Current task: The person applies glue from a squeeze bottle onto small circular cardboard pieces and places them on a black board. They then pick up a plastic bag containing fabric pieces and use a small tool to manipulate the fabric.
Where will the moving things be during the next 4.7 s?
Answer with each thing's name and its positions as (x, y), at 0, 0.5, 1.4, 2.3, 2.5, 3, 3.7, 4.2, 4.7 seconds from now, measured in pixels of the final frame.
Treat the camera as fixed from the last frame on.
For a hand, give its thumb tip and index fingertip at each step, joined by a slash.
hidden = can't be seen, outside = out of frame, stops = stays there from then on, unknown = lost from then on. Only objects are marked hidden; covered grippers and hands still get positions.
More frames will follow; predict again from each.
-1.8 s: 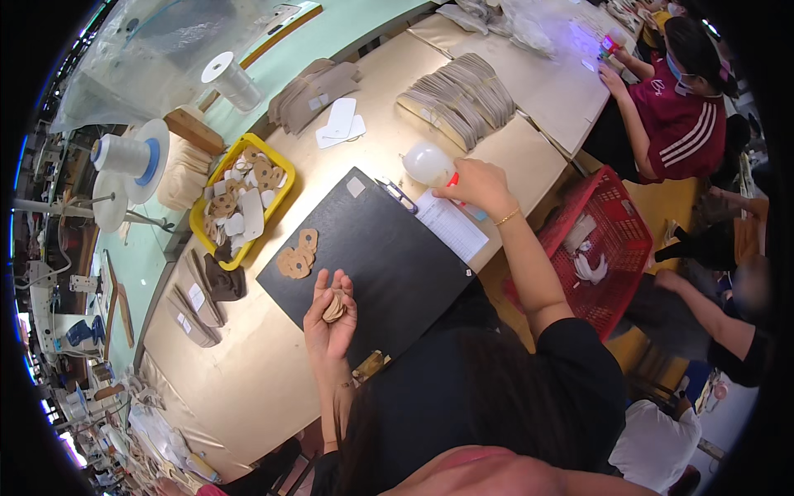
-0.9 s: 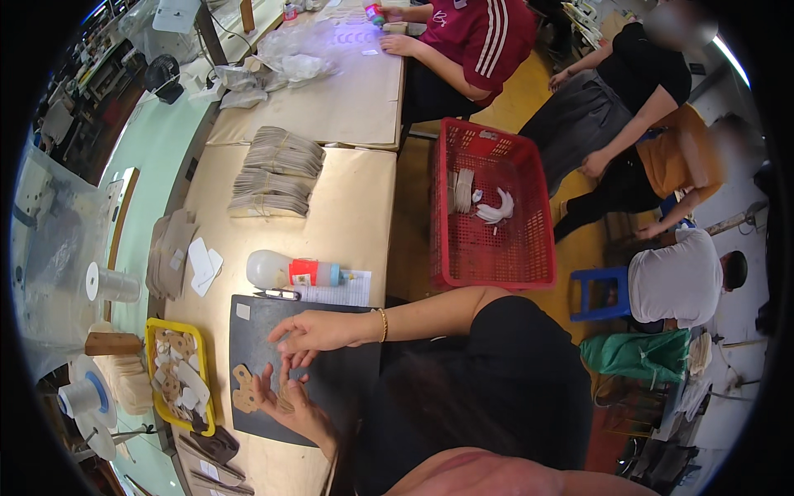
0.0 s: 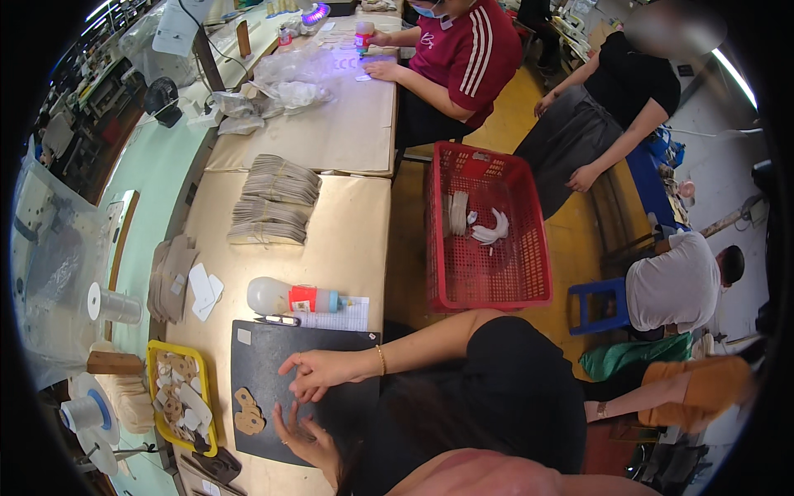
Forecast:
stack of round cardboard pieces: (304, 434) (286, 444) (290, 444) (295, 445) (291, 449) (291, 450) (273, 453) (277, 492) outside
left hand: (305, 421)/(271, 411) (286, 428)/(259, 421) (283, 432)/(263, 423) (274, 441)/(274, 427) (277, 445)/(271, 432) (274, 439)/(267, 428) (253, 445)/(242, 435) outside unknown
right hand: (293, 389)/(285, 375) (309, 421)/(303, 417) (307, 431)/(309, 427) (296, 446)/(305, 430) (282, 432)/(298, 428) (253, 417)/(258, 411) (271, 423)/(277, 413) (264, 407)/(283, 412) (276, 413)/(289, 419)

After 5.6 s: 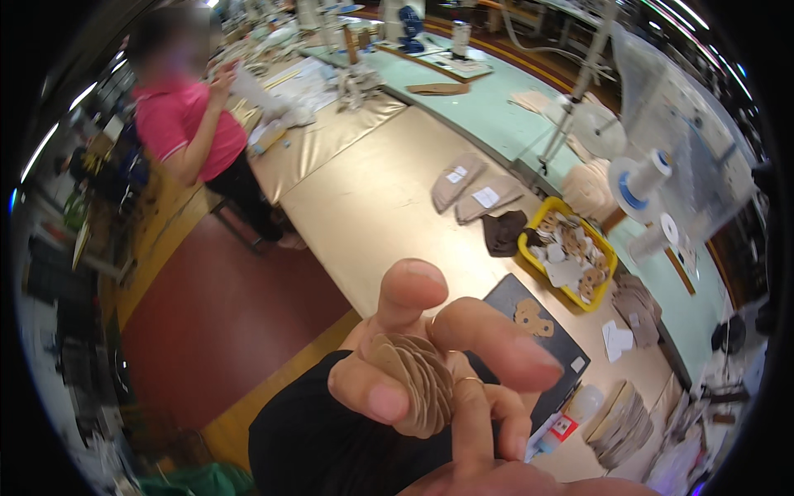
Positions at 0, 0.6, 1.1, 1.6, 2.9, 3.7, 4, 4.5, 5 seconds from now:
glue squeeze bottle with red label: (573, 415) (573, 415) (573, 415) (573, 415) (573, 415) (573, 415) (577, 414) (582, 426) (613, 403)
stack of round cardboard pieces: (413, 384) (498, 263) (524, 293) (522, 343) (495, 366) (493, 367) (495, 367) (500, 360) (500, 352)
left hand: (376, 385)/(379, 219) (501, 244)/(512, 194) (535, 281)/(546, 232) (536, 345)/(551, 301) (500, 353)/(516, 354) (499, 358)/(508, 359) (502, 358)/(510, 359) (510, 363)/(513, 357) (515, 357)/(511, 351)
right hand: (525, 354)/(510, 359) (540, 363)/(524, 366) (580, 357)/(564, 354) (553, 363)/(558, 354) (531, 374)/(529, 373) (531, 372)/(525, 373) (572, 405)/(582, 407) (572, 425)/(578, 430) (609, 420)/(613, 371)

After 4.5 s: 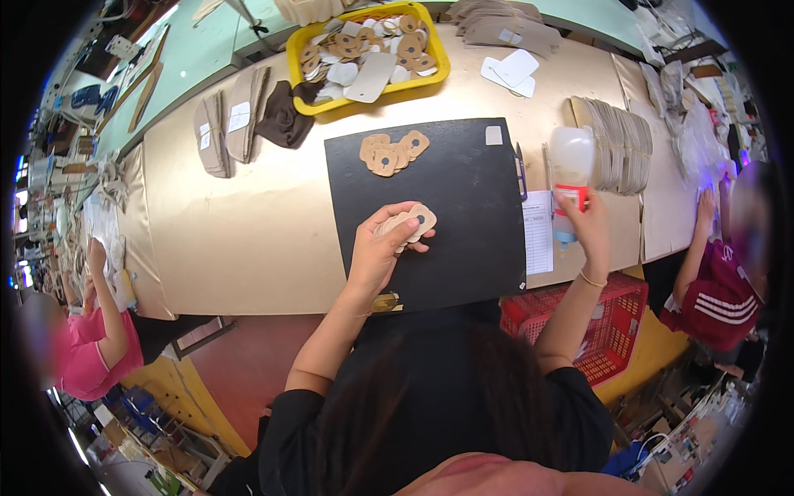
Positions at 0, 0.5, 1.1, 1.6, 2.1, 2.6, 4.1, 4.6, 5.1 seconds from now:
glue squeeze bottle with red label: (571, 180) (572, 170) (556, 119) (576, 120) (589, 222) (609, 214) (593, 220) (589, 201) (580, 197)
stack of round cardboard pieces: (404, 226) (389, 228) (403, 222) (405, 220) (406, 207) (404, 205) (382, 191) (366, 191) (404, 210)
round cardboard piece with dark center: (422, 219) (409, 217) (440, 215) (447, 217) (443, 211) (440, 203) (409, 181) (402, 161) (402, 161)
round cardboard piece with dark center: hidden hidden hidden hidden hidden hidden hidden (381, 169) (435, 207)
left hand: (415, 219)/(417, 205) (407, 216)/(399, 213) (433, 215)/(428, 206) (437, 208)/(434, 206) (438, 201)/(436, 203) (433, 195)/(430, 202) (409, 181)/(407, 188) (367, 172)/(375, 161) (432, 204)/(434, 196)
right hand: (557, 195)/(571, 188) (586, 214)/(534, 127) (600, 111)/(542, 90) (623, 117)/(565, 83) (548, 267)/(530, 136) (611, 290)/(571, 139) (592, 268)/(554, 174) (592, 236)/(562, 159) (552, 230)/(553, 132)

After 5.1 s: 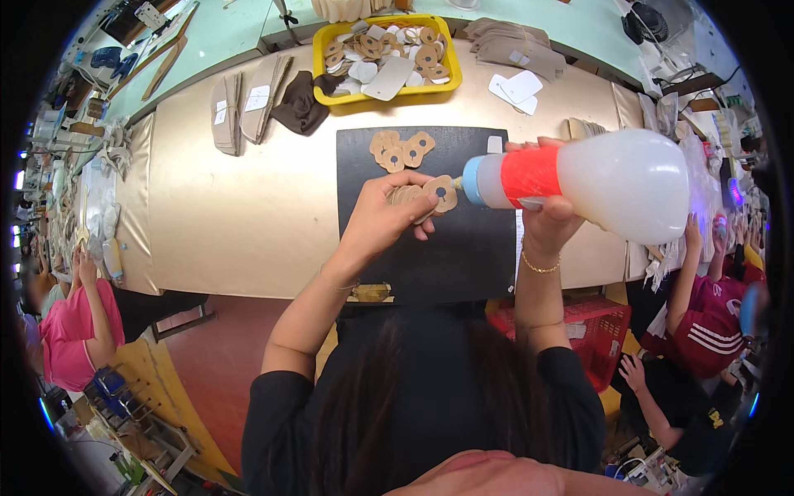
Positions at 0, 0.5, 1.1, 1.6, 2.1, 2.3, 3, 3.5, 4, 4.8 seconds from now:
glue squeeze bottle with red label: (573, 182) (554, 171) (558, 194) (578, 189) (583, 183) (574, 176) (558, 189) (562, 205) (576, 201) (561, 184)
stack of round cardboard pieces: (409, 198) (419, 196) (415, 190) (402, 174) (389, 177) (396, 182) (416, 196) (412, 190) (396, 175) (405, 187)
round cardboard piece with dark center: (440, 193) (447, 200) (445, 187) (428, 175) (425, 160) (425, 160) (425, 160) (425, 160) hidden hidden
round cardboard piece with dark center: hidden hidden hidden hidden (397, 168) (416, 183) (450, 200) (446, 189) (426, 173) (427, 163)
left hand: (436, 194)/(437, 190) (443, 201)/(446, 197) (440, 190)/(444, 183) (425, 176)/(422, 175) (395, 159)/(394, 157) (420, 176)/(417, 172) (443, 193)/(440, 189) (440, 186)/(437, 183) (417, 170)/(411, 166) (433, 186)/(426, 188)
right hand: (548, 211)/(551, 134) (499, 194)/(513, 139) (532, 234)/(514, 155) (583, 222)/(543, 158) (588, 208)/(556, 148) (562, 205)/(552, 132) (512, 225)/(526, 137) (527, 246)/(525, 156) (563, 235)/(540, 162) (529, 215)/(523, 129)

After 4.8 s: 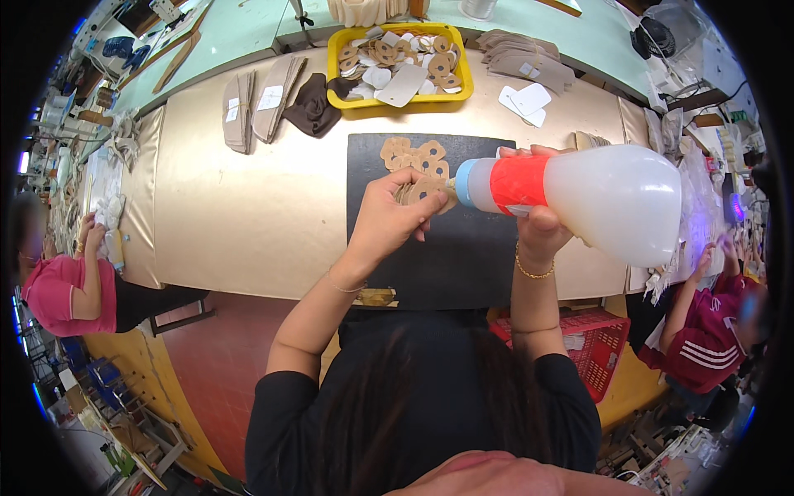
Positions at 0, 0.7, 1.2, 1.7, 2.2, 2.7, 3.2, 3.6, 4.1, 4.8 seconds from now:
glue squeeze bottle with red label: (568, 196) (584, 211) (572, 218) (582, 217) (574, 196) (561, 206) (573, 227) (562, 223) (585, 220) (578, 202)
stack of round cardboard pieces: (416, 193) (422, 195) (421, 193) (403, 194) (386, 195) (420, 207) (407, 188) (414, 183) (409, 177) (402, 182)
round cardboard piece with dark center: (440, 196) (451, 199) (451, 199) (389, 173) stops
round cardboard piece with dark center: hidden hidden hidden hidden (409, 189) (447, 201) (440, 178) (448, 176) (437, 173) (441, 170)
left hand: (444, 194)/(436, 195) (453, 200)/(443, 198) (453, 198)/(444, 196) (381, 168)/(373, 171) (408, 191)/(410, 184) (450, 205)/(448, 195) (436, 181)/(430, 184) (443, 174)/(435, 177) (434, 172)/(429, 176) (429, 186)/(426, 171)
right hand: (538, 224)/(533, 141) (559, 253)/(556, 158) (551, 252)/(534, 176) (576, 249)/(549, 181) (552, 230)/(544, 149) (526, 232)/(529, 154) (545, 266)/(547, 171) (520, 258)/(536, 167) (568, 252)/(565, 168) (554, 229)/(558, 154)

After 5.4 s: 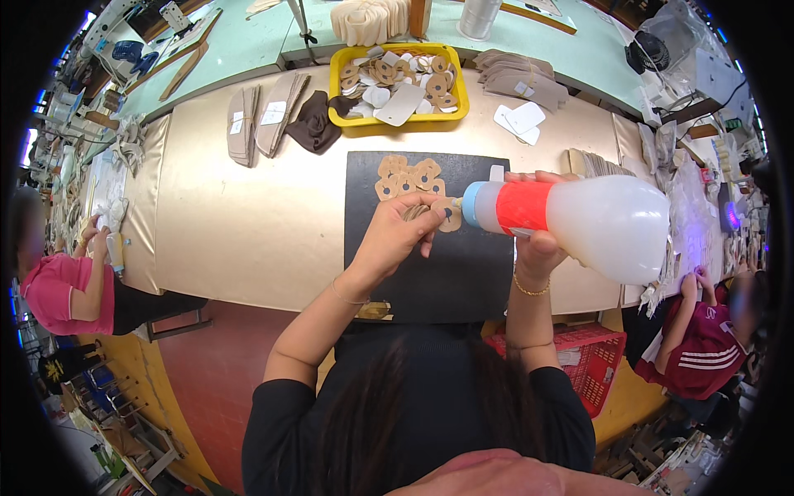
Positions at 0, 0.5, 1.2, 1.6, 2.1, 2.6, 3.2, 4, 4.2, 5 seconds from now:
glue squeeze bottle with red label: (566, 218) (556, 215) (557, 230) (576, 230) (586, 229) (579, 218) (558, 227) (552, 252) (563, 247) (574, 234)
stack of round cardboard pieces: (418, 215) (422, 218) (421, 210) (416, 213) (403, 179) (408, 207) (421, 211) (413, 207) (409, 207) (383, 197)
round cardboard piece with dark center: (448, 213) (454, 225) (453, 211) (448, 214) (436, 186) (437, 183) (437, 183) (437, 183) (437, 183) hidden
round cardboard piece with dark center: hidden hidden hidden hidden hidden (437, 202) (449, 207) (451, 201) (449, 201) (437, 186)
left hand: (446, 212)/(446, 208) (452, 218)/(449, 216) (450, 207)/(447, 207) (445, 211)/(442, 209) (422, 175)/(422, 171) (432, 202)/(432, 195) (444, 206)/(442, 197) (445, 204)/(433, 205) (441, 206)/(431, 207) (385, 188)/(392, 174)
right hand: (539, 250)/(538, 169) (510, 245)/(529, 170) (522, 260)/(521, 188) (567, 266)/(554, 188) (580, 253)/(565, 191) (560, 244)/(566, 175) (508, 251)/(534, 176) (504, 279)/(530, 199) (533, 281)/(538, 199) (555, 262)/(559, 193)

